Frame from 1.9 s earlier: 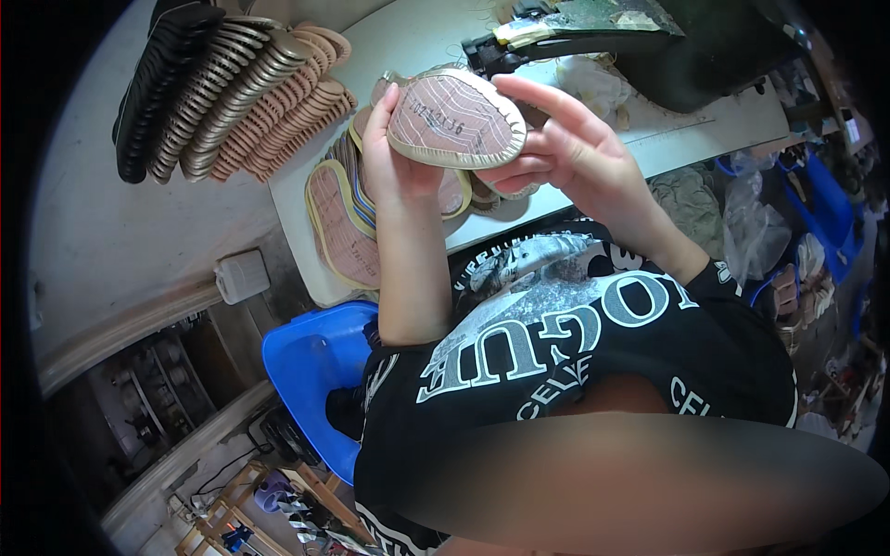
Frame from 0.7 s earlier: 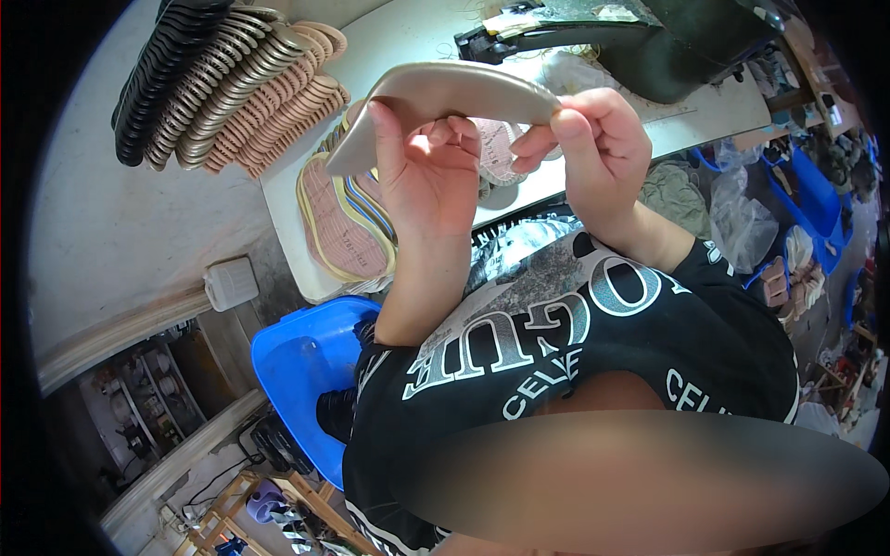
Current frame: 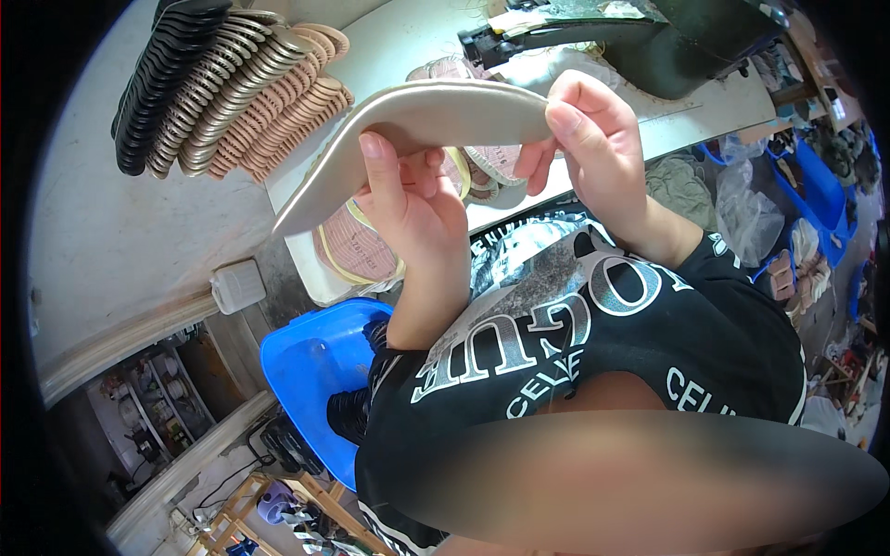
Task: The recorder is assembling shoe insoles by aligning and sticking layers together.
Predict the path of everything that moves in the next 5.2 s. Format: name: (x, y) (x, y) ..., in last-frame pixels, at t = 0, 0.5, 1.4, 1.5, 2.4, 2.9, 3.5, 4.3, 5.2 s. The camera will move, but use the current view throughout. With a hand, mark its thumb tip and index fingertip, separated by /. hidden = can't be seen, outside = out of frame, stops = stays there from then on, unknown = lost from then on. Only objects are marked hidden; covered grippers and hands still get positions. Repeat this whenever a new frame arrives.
pink insole with folded champagne-gold cover: (417, 117) (398, 126) (391, 129) (391, 129) (426, 115) (428, 118) (382, 134) (482, 196) (472, 188)
left hand: (359, 144)/(379, 117) (348, 127)/(419, 77) (348, 123)/(401, 76) (355, 128)/(407, 83) (408, 102)/(462, 89) (402, 104)/(461, 93) (387, 137)/(388, 78) (494, 215)/(462, 150) (488, 178)/(474, 161)
right hand: (553, 111)/(540, 125) (483, 190)/(485, 166) (496, 257)/(497, 242) (483, 195)/(474, 163) (482, 186)/(481, 139) (486, 186)/(482, 139) (493, 180)/(458, 113) (519, 168)/(492, 154) (525, 153)/(507, 139)

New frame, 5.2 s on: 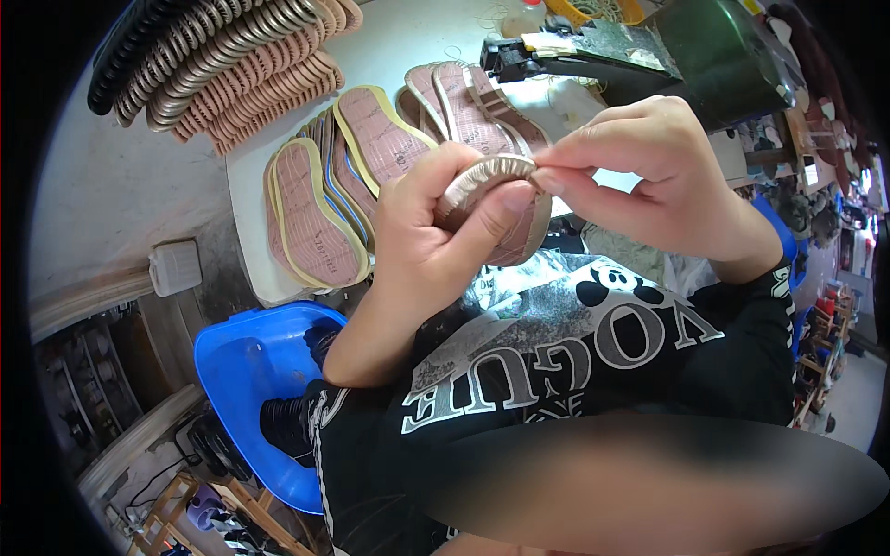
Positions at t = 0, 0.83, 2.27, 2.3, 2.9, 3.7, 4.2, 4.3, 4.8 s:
pink insole with folded champagne-gold cover: (496, 203) (497, 218) (542, 206) (543, 205) (588, 244) (572, 248) (563, 249) (566, 248) (568, 187)
left hand: (518, 196)/(501, 174) (544, 225)/(519, 203) (583, 240)/(534, 161) (583, 238)/(534, 159) (570, 268)/(596, 218) (563, 283)/(587, 251) (559, 273)/(586, 253) (562, 271)/(595, 255) (571, 196)/(575, 159)
right hand: (561, 178)/(549, 160) (564, 215)/(559, 198) (592, 199)/(575, 159) (597, 199)/(575, 157) (621, 246)/(569, 192) (625, 269)/(560, 186) (619, 261)/(567, 198) (614, 268)/(561, 205) (614, 235)/(646, 124)

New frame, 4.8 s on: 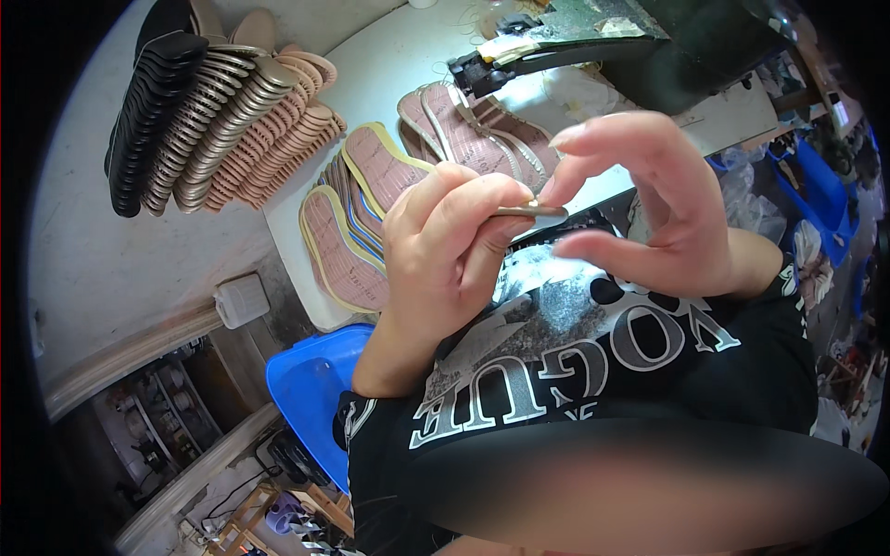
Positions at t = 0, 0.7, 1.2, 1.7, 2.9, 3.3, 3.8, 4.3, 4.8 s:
pink insole with folded champagne-gold cover: (520, 213) (507, 209) (470, 140) (454, 103) (431, 169) (451, 163) (462, 180) (474, 196) (474, 196)
pink insole with yellow-backed gold edging: (387, 170) (387, 170) (387, 170) (387, 170) (387, 170) (367, 187) (435, 147) (446, 99) (472, 82)
left hand: (531, 218)/(517, 186) (516, 224)/(501, 186) (474, 127)/(462, 109) (464, 59)/(460, 68) (361, 171)/(342, 190) (368, 174)/(352, 175) (430, 127)/(432, 114) (462, 93)/(443, 87) (459, 45)/(451, 46)
right hand: (571, 254)/(563, 136) (558, 193)/(550, 163) (513, 194)/(481, 175) (486, 88)/(458, 110) (517, 189)/(511, 199) (505, 193)/(515, 198) (488, 178)/(468, 187) (485, 148)/(490, 158) (521, 142)/(499, 136)

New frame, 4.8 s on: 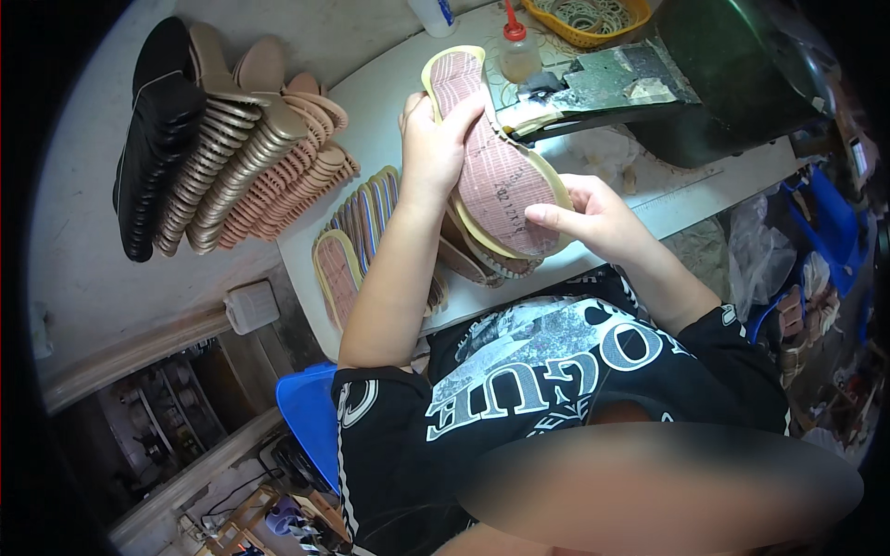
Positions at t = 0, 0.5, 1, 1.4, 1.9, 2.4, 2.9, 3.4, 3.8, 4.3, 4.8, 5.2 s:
pink insole with yellow-backed gold edging: (489, 157) (509, 149) (536, 135) (532, 127) (514, 111) (492, 99) (475, 129) (488, 142) (496, 171) (558, 177) (544, 156) (530, 142)
left hand: (478, 98)/(470, 94) (489, 87)/(487, 89) (501, 75)/(485, 97) (498, 66)/(480, 95) (496, 61)/(473, 22) (500, 112)/(477, 102) (494, 122)/(473, 121) (483, 108)/(464, 115) (495, 119)/(470, 142) (525, 130)/(499, 183) (504, 109)/(470, 141) (486, 76)/(452, 115)
right hand: (535, 215)/(514, 201) (549, 205)/(527, 196) (572, 181)/(549, 174) (550, 208)/(531, 204) (528, 160)/(504, 161) (531, 136)/(499, 146) (542, 123)/(513, 146) (534, 113)/(503, 131) (536, 108)/(505, 129) (542, 189)/(528, 181) (546, 243)/(534, 243) (546, 204)/(533, 224)

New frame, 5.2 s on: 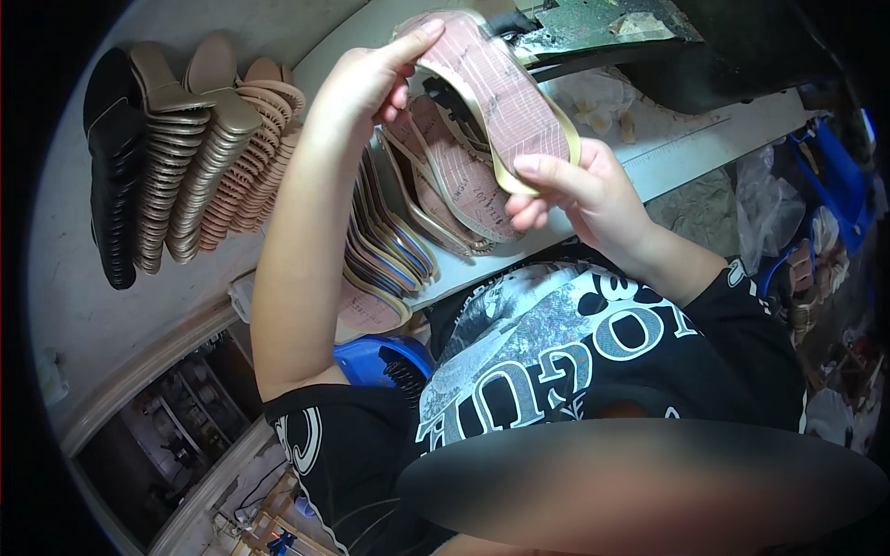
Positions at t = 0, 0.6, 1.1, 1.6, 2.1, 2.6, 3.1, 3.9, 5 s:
pink insole with yellow-backed gold edging: (489, 95) (466, 59) (440, 69) (419, 152) (550, 148) (524, 104) (441, 162) (382, 306) (456, 151)
left hand: (443, 26)/(412, 75) (472, 33)/(455, 19) (459, 66)/(434, 68) (473, 77)/(455, 102) (508, 69)/(456, 127) (471, 30)/(431, 83) (381, 97)/(418, 90) (275, 221)/(381, 197) (442, 94)/(438, 93)
right hand: (526, 163)/(514, 186) (493, 78)/(470, 103) (502, 57)/(473, 95) (506, 52)/(482, 88) (549, 100)/(533, 128) (575, 101)/(559, 126) (487, 246)/(505, 240) (602, 371)/(625, 314) (488, 116)/(507, 108)

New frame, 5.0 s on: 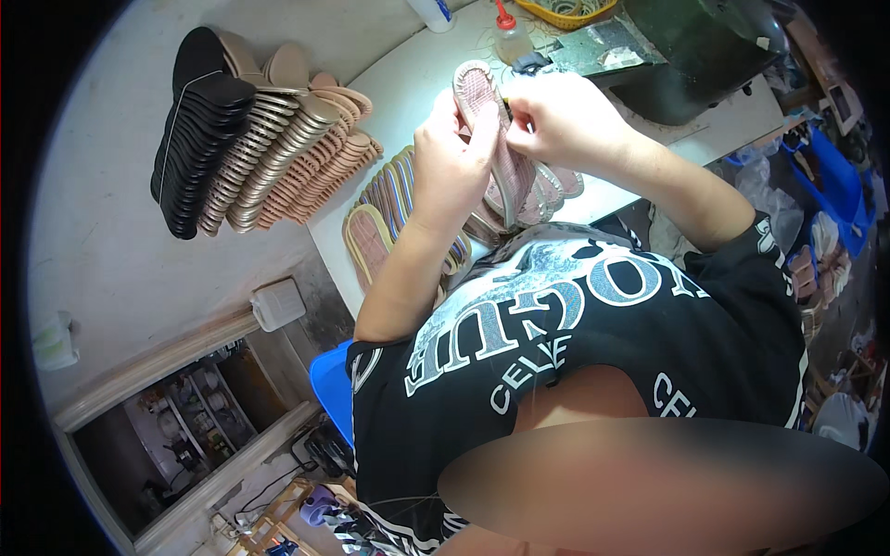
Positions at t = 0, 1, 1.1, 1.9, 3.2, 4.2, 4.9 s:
pink insole with yellow-backed gold edging: (496, 150) (497, 149) (499, 149) (517, 143) (475, 175) (470, 174) hidden
pink insole with flat yellow border: (410, 177) (410, 177) (410, 177) (410, 177) (410, 177) (401, 208) (474, 144)
left hand: (490, 108)/(485, 108) (489, 116)/(448, 87) (490, 116)/(449, 87) (504, 105)/(468, 80) (447, 222)/(425, 223) (411, 195)/(407, 200) (459, 110)/(469, 100)
right hand: (519, 127)/(532, 121) (519, 135)/(534, 130) (520, 135)/(535, 131) (547, 133)/(551, 125) (509, 211)/(541, 201) (508, 226)/(511, 220) (508, 118)/(486, 144)

